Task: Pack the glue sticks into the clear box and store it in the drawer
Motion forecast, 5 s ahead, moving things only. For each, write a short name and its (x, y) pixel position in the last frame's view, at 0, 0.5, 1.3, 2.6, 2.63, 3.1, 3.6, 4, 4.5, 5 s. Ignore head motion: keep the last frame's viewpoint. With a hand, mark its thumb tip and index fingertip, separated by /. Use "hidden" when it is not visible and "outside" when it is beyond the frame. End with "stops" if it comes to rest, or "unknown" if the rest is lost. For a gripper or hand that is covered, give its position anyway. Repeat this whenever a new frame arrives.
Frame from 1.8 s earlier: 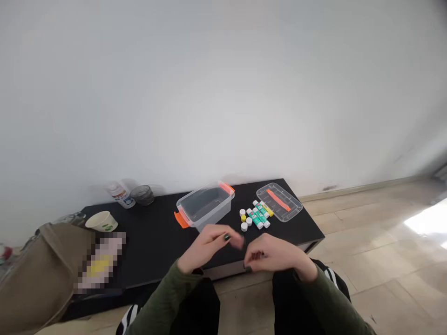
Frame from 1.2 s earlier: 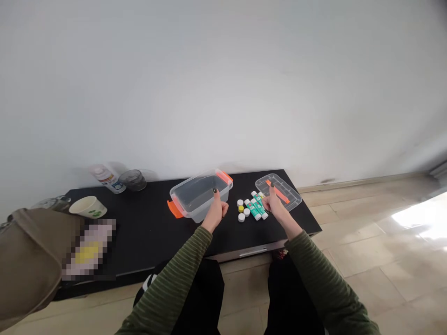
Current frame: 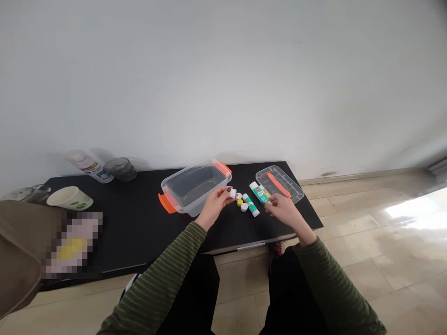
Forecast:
green and white glue stick: (261, 195) (245, 199) (248, 207) (258, 197) stops
white glue stick cap: (233, 193) (229, 192) (241, 197) (252, 194) stops
white glue stick cap: (244, 207) (244, 207) hidden (237, 205) (237, 204) (229, 193) (234, 196) (237, 195) (246, 195) (244, 195)
left hand: (231, 189)/(232, 189) (225, 189)/(227, 185) (239, 195)/(240, 189) (238, 209)/(239, 205) (237, 208)/(239, 204) (229, 193)/(230, 193) (231, 193)/(233, 189) (236, 195)/(238, 191) (239, 204)/(241, 201) (238, 205)/(240, 203)
right hand: (265, 204)/(266, 205) (253, 207)/(253, 202) (250, 218)/(248, 212) (248, 210)/(253, 207) (248, 210)/(252, 207) (249, 206)/(253, 207) (246, 212)/(248, 208) (245, 211)/(244, 210) (251, 205)/(256, 206) (265, 193)/(265, 194)

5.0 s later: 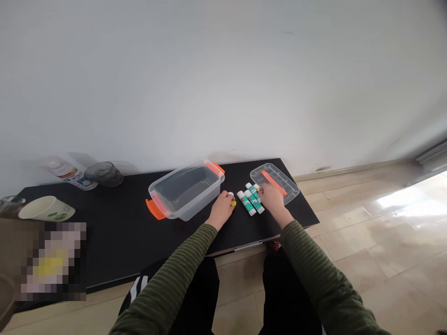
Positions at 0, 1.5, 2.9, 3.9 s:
yellow glue stick: (259, 190) (246, 193) (261, 195) hidden
yellow glue stick cap: (233, 203) (232, 188) (256, 190) hidden
left hand: (232, 205)/(234, 204) (231, 189)/(233, 186) (226, 200)/(231, 196) (230, 190)/(231, 191)
right hand: (260, 192)/(260, 193) (251, 200)/(247, 193) (263, 202)/(265, 198) (254, 192)/(256, 190)

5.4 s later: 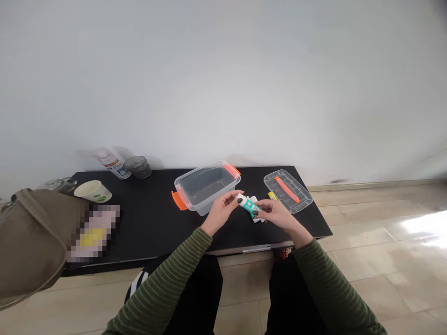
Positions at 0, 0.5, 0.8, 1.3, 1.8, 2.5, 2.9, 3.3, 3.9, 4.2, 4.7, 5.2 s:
clear plastic box with orange latches: (207, 188) (208, 188) (207, 199) (210, 208) (209, 208) (212, 209) (213, 209) (215, 209) (215, 210) (215, 209) (219, 211) (227, 216)
green and white glue stick: (259, 210) (259, 210) (259, 210) (259, 210) (259, 210) (258, 206) (204, 206) (199, 227) (193, 239) stops
green and white glue stick: (251, 210) (251, 210) (251, 210) (251, 210) (251, 210) (251, 210) (251, 210) (251, 210) (251, 210) (249, 211) (251, 186) (223, 219)
green and white glue stick: (250, 206) (244, 198) (214, 193) (187, 234) (181, 246) stops
white glue stick cap: (254, 199) (254, 199) (254, 199) (254, 199) (254, 199) (255, 197) (202, 194) (199, 216) (213, 217) stops
white glue stick cap: (247, 199) (247, 199) (247, 199) (247, 199) hidden hidden hidden hidden hidden hidden (246, 176) (218, 210)
white glue stick cap: (242, 199) (238, 188) (213, 180) (202, 202) (191, 224) stops
left hand: (242, 200)/(244, 194) (186, 185)/(179, 173) (186, 206)/(179, 195) (184, 221)/(178, 210) (183, 214)/(183, 208) (185, 215)/(185, 207) (184, 215)/(185, 207) (185, 216)/(186, 207) (185, 215)/(186, 206) (185, 216)/(187, 207) (189, 214)/(192, 205) (197, 215)/(202, 206)
right hand: (254, 213)/(249, 208) (251, 200)/(249, 201) (226, 197)/(226, 192) (200, 230)/(201, 226) (216, 196)/(213, 195) (264, 209)/(266, 209) (218, 209)/(220, 205) (211, 220)/(212, 216) (257, 191)/(257, 191) (249, 215)/(252, 208) (255, 195)/(257, 191) (226, 217)/(231, 212)

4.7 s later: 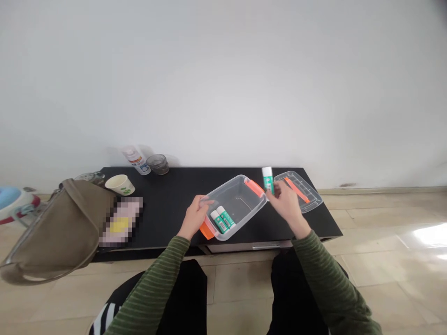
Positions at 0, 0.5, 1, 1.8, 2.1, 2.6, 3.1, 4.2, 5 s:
clear plastic box with orange latches: (233, 207) (241, 211) (240, 213) (240, 212) (240, 213) (241, 213) (238, 212) (241, 210) (245, 205)
clear lid with orange handle: (299, 190) (299, 190) (299, 190) (299, 190) (299, 190) hidden hidden (297, 190) (258, 196)
green and white glue stick: (268, 181) (245, 209) (256, 206) stops
yellow glue stick: (286, 201) (286, 201) (284, 199) (281, 197) (282, 198) (280, 183) (254, 193) (258, 209) (258, 209)
white glue stick cap: (267, 171) (240, 201) (249, 200) (249, 200) (249, 200) (249, 200) (249, 200) (249, 200) hidden
yellow glue stick cap: (281, 194) (281, 194) (281, 194) (279, 194) (280, 195) (280, 174) (250, 189) (253, 203) (253, 203)
left hand: (207, 208)/(209, 200) (214, 209)/(218, 201) (214, 210)/(218, 201) (214, 210)/(217, 201) (214, 210)/(218, 201) (214, 210)/(218, 200) (212, 212)/(215, 203) (218, 207)/(220, 198) (218, 196)/(219, 195)
right hand: (268, 192)/(270, 189) (240, 213)/(244, 209) (277, 186)/(274, 183) (280, 203)/(283, 197) (281, 204)/(285, 196) (278, 182)/(280, 181) (253, 198)/(257, 197) (300, 211)/(296, 211) (285, 173)/(280, 178)

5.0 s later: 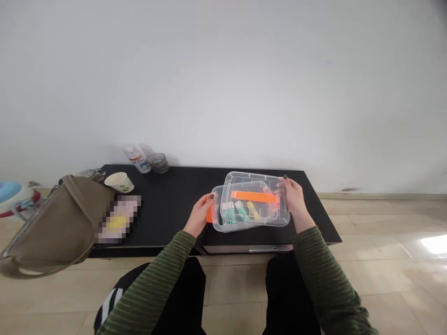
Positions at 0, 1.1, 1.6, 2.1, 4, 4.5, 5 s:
clear plastic box with orange latches: (242, 207) (244, 209) (242, 208) (243, 208) (249, 301) (244, 278) (237, 263)
clear lid with orange handle: (256, 198) (245, 202) (242, 202) (242, 202) (248, 281) (242, 268) (237, 253)
pale lilac drawer: (262, 248) (262, 248) (262, 248) (262, 248) (270, 309) (269, 326) (267, 284)
left hand: (215, 196)/(217, 195) (219, 198)/(213, 193) (222, 203)/(222, 199) (221, 202)/(218, 195) (219, 274)/(215, 271) (224, 264)/(217, 263) (213, 291)/(217, 281)
right hand: (284, 176)/(279, 181) (265, 184)/(264, 189) (268, 200)/(271, 200) (270, 201)/(272, 195) (262, 302)/(267, 310) (261, 315)/(258, 315) (258, 273)/(263, 277)

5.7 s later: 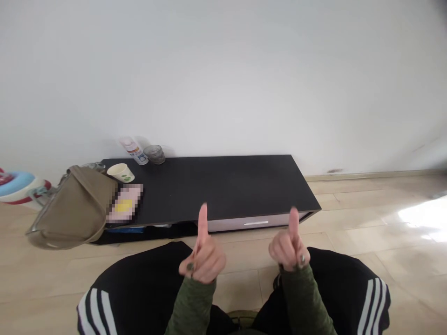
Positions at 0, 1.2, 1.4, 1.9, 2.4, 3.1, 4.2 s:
clear plastic box with orange latches: (231, 227) (231, 227) (231, 227) (231, 242) (270, 255) (248, 192) (242, 186)
clear lid with orange handle: (232, 223) (232, 223) (232, 223) (231, 238) (267, 246) (248, 187) (242, 182)
pale lilac drawer: (256, 222) (257, 227) (259, 240) (255, 274) (253, 275) (255, 222) (255, 222)
left hand: (194, 268)/(217, 218) (225, 259)/(228, 254) (229, 260)/(232, 253) (239, 280)/(241, 278) (241, 280)/(243, 293) (221, 187)/(219, 185) (215, 182)/(216, 190)
right hand: (292, 256)/(272, 216) (252, 236)/(257, 237) (248, 253)/(249, 256) (250, 236)/(255, 235) (283, 240)/(286, 235) (271, 186)/(271, 186) (264, 170)/(263, 167)

